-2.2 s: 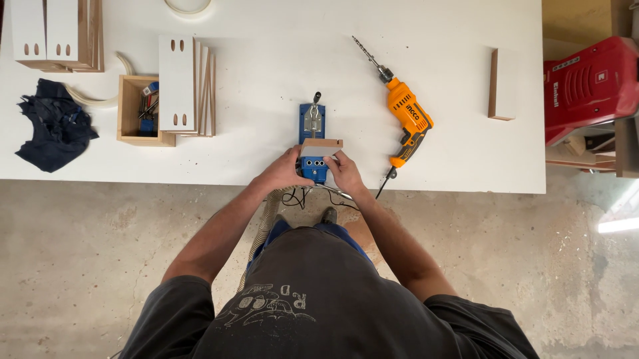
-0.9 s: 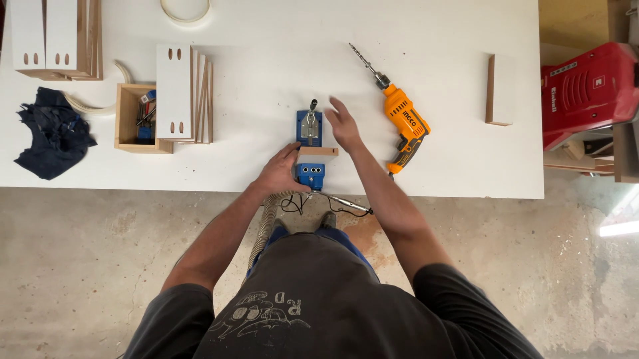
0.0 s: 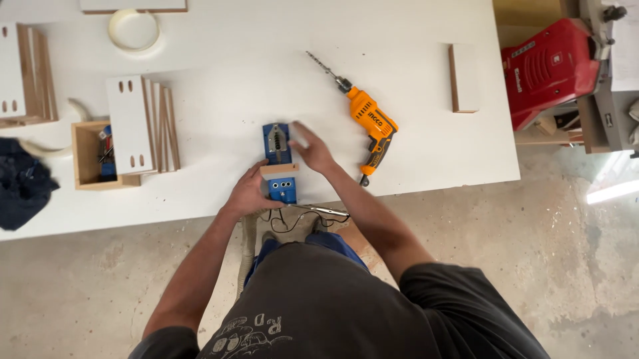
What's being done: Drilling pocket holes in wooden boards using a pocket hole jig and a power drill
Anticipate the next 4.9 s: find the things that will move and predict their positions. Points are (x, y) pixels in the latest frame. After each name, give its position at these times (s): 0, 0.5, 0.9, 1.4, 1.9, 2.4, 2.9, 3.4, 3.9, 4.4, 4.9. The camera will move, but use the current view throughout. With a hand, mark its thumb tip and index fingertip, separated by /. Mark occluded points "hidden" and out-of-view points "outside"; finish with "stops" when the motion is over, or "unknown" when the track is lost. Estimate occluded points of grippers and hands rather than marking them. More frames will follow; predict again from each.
orange power drill: (371, 118) (372, 115) (372, 114) (305, 231) (335, 263) (317, 250) (305, 241) (292, 231) (297, 223) (302, 219) (300, 216)
left hand: (283, 208)/(271, 163) (287, 205)/(263, 167) (288, 204)/(260, 176) (250, 233)/(279, 223) (289, 228)/(327, 236) (272, 211)/(303, 227) (262, 205)/(295, 219) (276, 213)/(251, 169) (281, 209)/(272, 172) stops
right hand: (290, 141)/(294, 124) (373, 145)/(366, 153) (383, 154)/(378, 161) (341, 262)/(346, 237) (337, 328)/(355, 341) (316, 315)/(333, 330) (298, 307)/(313, 322) (297, 287)/(313, 299) (308, 275)/(321, 283) (315, 268)/(330, 268) (316, 262)/(332, 259)

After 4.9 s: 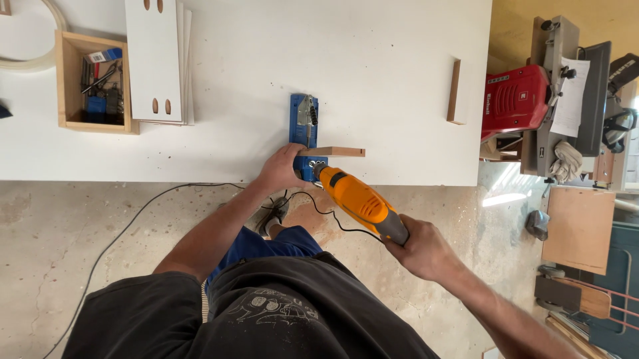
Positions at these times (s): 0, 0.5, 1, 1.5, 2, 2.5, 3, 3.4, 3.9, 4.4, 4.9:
orange power drill: (357, 198) (361, 200) (396, 217) (403, 221) (398, 216) (385, 209) (373, 204) (368, 200) (364, 200) (395, 212) (468, 230)
right hand: (386, 245)/(399, 244) (395, 244)/(403, 245) (434, 272)/(441, 269) (440, 273)/(443, 268) (433, 269)/(437, 263) (422, 261)/(434, 262) (404, 253)/(416, 250) (400, 246)/(412, 240) (401, 240)/(410, 244) (436, 259)/(443, 257) (486, 273)/(487, 274)

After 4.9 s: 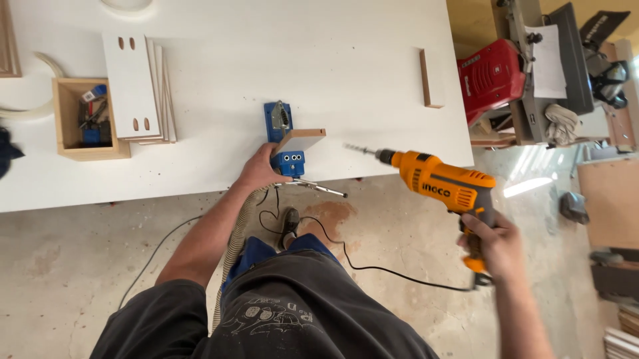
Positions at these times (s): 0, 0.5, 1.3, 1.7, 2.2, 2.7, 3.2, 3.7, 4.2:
orange power drill: (441, 183) (382, 120) (365, 105) stops
white laminated board: (300, 140) (300, 140) (300, 140) (300, 140) (293, 129) (274, 108) (292, 123) (293, 136) (288, 142)
left hand: (291, 180)/(279, 147) (294, 181)/(276, 148) (288, 127)/(286, 109) (286, 118)/(281, 109) (287, 87)/(271, 78) (276, 126)/(270, 118) (291, 136)/(285, 125) (290, 150)/(286, 140) (286, 164)/(276, 144)
right hand: (465, 220)/(468, 221) (392, 144)/(386, 139) (375, 125)/(364, 126) (321, 147)/(321, 123) (301, 140)/(301, 133) (296, 123)/(286, 122) (298, 140)/(303, 131) (294, 149)/(295, 148) (296, 154)/(294, 149)

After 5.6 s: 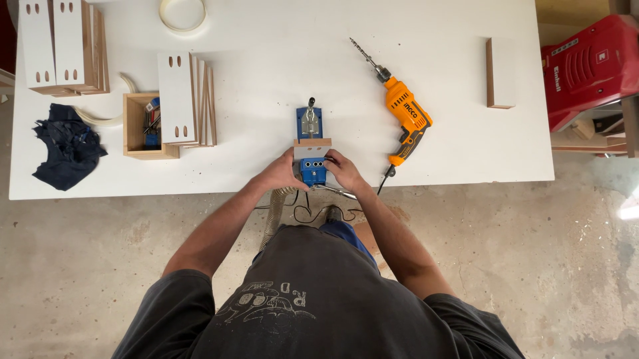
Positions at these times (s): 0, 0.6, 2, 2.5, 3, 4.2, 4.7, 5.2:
orange power drill: (406, 109) (406, 109) (406, 104) (358, 188) (365, 253) (328, 207) (328, 203) (329, 196)
left hand: (314, 191)/(298, 146) (310, 188)/(299, 144) (316, 189)/(292, 150) (332, 257)/(328, 201) (319, 222)/(347, 236) (315, 182)/(343, 203) (312, 191)/(301, 152) (313, 189)/(302, 154)
right hand: (320, 161)/(321, 155) (304, 107)/(299, 109) (414, 130)/(407, 141) (409, 215)/(400, 207) (369, 309)/(367, 314) (320, 253)/(334, 269) (322, 251)/(335, 265) (333, 243)/(344, 253)

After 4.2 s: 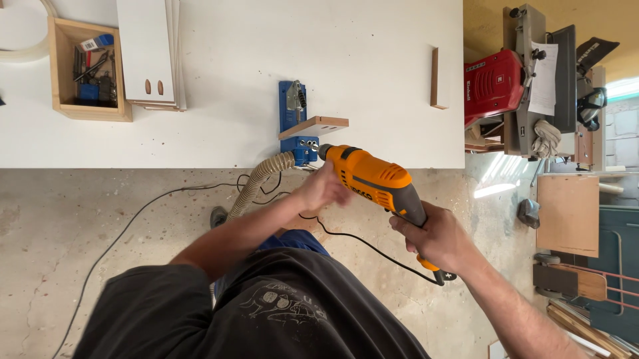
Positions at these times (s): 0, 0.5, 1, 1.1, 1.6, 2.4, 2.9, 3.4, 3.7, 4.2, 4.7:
orange power drill: (375, 182) (375, 177) (365, 170) (362, 166) (357, 159) (358, 171) (381, 181) (403, 190) (405, 189) (400, 181) (387, 179)
left hand: (327, 159)/(352, 180) (308, 168)/(297, 127) stops
right hand: (391, 222)/(404, 236) (390, 221)/(403, 232) (386, 214)/(396, 223) (384, 211)/(394, 220) (381, 206)/(392, 212) (386, 204)/(394, 209) (410, 216)/(419, 221) (431, 228)/(437, 234) (430, 226)/(437, 232) (427, 219)/(435, 225) (410, 215)/(418, 224)

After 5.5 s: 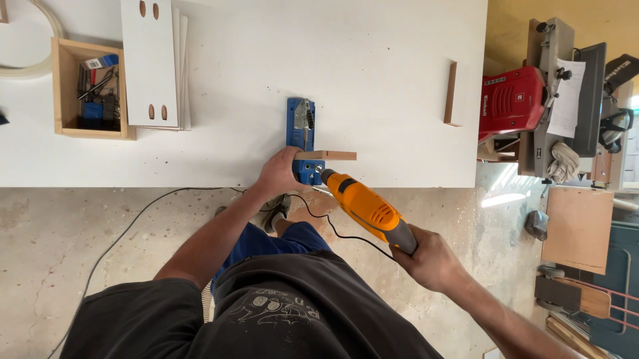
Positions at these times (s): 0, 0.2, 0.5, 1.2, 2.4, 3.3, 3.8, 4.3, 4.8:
orange power drill: (368, 207) (366, 205) (364, 205) (426, 239) (393, 108) (388, 113) stops
white laminated board: (326, 156) (326, 156) (326, 156) (326, 156) (320, 157) (323, 159) (291, 110) (149, 60) (170, 59)
left hand: (312, 188)/(301, 152) (313, 189)/(301, 152) (312, 190)/(301, 153) (312, 192)/(299, 153) (320, 178)/(287, 147) (309, 165)/(303, 152) (283, 119)/(248, 104) (173, 78)/(113, 52) (192, 82)/(118, 44)
right hand: (392, 254)/(405, 255) (391, 249)/(404, 249) (392, 245)/(401, 247) (468, 293)/(469, 277) (401, 132)/(393, 126) (289, 124)/(297, 106) (333, 99)/(335, 91) (353, 200)/(356, 192) (422, 172)/(419, 169)

